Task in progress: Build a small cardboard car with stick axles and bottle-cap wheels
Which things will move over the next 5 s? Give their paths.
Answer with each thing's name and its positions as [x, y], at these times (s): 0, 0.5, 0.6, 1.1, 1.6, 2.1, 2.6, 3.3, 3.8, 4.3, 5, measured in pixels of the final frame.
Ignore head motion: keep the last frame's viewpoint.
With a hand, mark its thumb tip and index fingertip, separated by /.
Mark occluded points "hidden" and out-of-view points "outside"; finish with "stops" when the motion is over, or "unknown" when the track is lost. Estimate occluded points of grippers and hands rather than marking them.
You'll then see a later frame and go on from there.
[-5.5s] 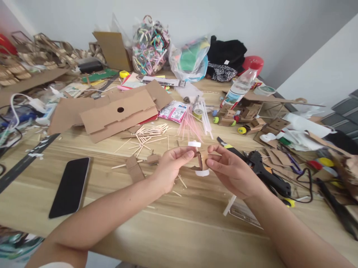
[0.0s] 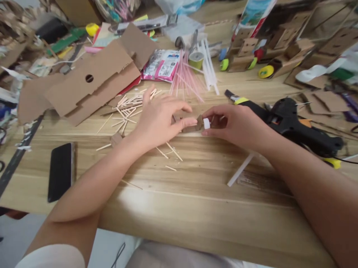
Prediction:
cardboard axle assembly with white bottle-cap wheels: [196, 123] [192, 126] [191, 125] [197, 124] [197, 125] [196, 125] [197, 125] [196, 125] [196, 125] [188, 125] [188, 125]
left hand: [188, 118]/[189, 117] [177, 134]/[179, 120] [181, 132]/[183, 118] [191, 122]/[194, 127] [190, 123]/[193, 132] [189, 124]/[193, 132] [190, 123]/[194, 133] [190, 123]/[193, 132] [188, 122]/[190, 127] [270, 155]/[257, 146] [99, 156]/[94, 174]
right hand: [200, 133]/[199, 125] [201, 132]/[200, 126] [201, 133]/[200, 126] [201, 132]/[199, 126] [198, 133]/[197, 126] [200, 133]/[198, 127] [200, 133]/[198, 127] [201, 134]/[196, 124] [226, 126]/[215, 114] [244, 105]/[232, 96] [249, 105]/[243, 104]

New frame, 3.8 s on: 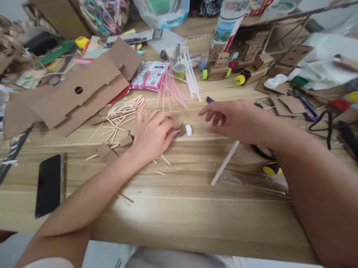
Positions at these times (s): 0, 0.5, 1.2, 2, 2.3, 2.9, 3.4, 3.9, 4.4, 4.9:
cardboard axle assembly with white bottle-cap wheels: [181, 130] [174, 131] [174, 131] [170, 131] [170, 132] stops
left hand: [173, 128]/[176, 132] [238, 155]/[229, 147] [86, 165]/[82, 183] [164, 140]/[164, 119] [164, 137]/[166, 127] [164, 138]/[168, 130] [163, 138]/[169, 129] [162, 136]/[167, 134] stops
right hand: [208, 129]/[197, 119] [217, 113]/[206, 105] [220, 113]/[216, 111] [172, 131]/[170, 133] [173, 130]/[172, 135] [173, 130]/[173, 136] [172, 130]/[173, 137] [171, 131]/[173, 137] [174, 130]/[170, 137] [175, 130]/[169, 136]

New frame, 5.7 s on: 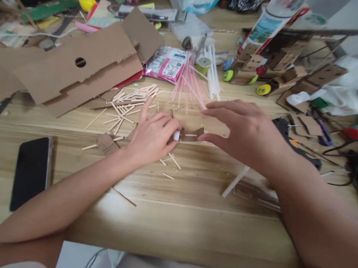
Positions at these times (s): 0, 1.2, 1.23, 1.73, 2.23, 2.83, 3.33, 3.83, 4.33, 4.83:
left hand: [174, 136]/[179, 135] [174, 138]/[181, 125] [173, 138]/[181, 122] [164, 144]/[170, 138] [166, 142]/[174, 129] [175, 132]/[186, 119] [180, 132]/[193, 124] [183, 129]/[194, 130] [186, 131]/[192, 133] [187, 132]/[188, 139]
right hand: [200, 131]/[195, 120] [206, 137]/[206, 124] [209, 139]/[211, 123] unknown

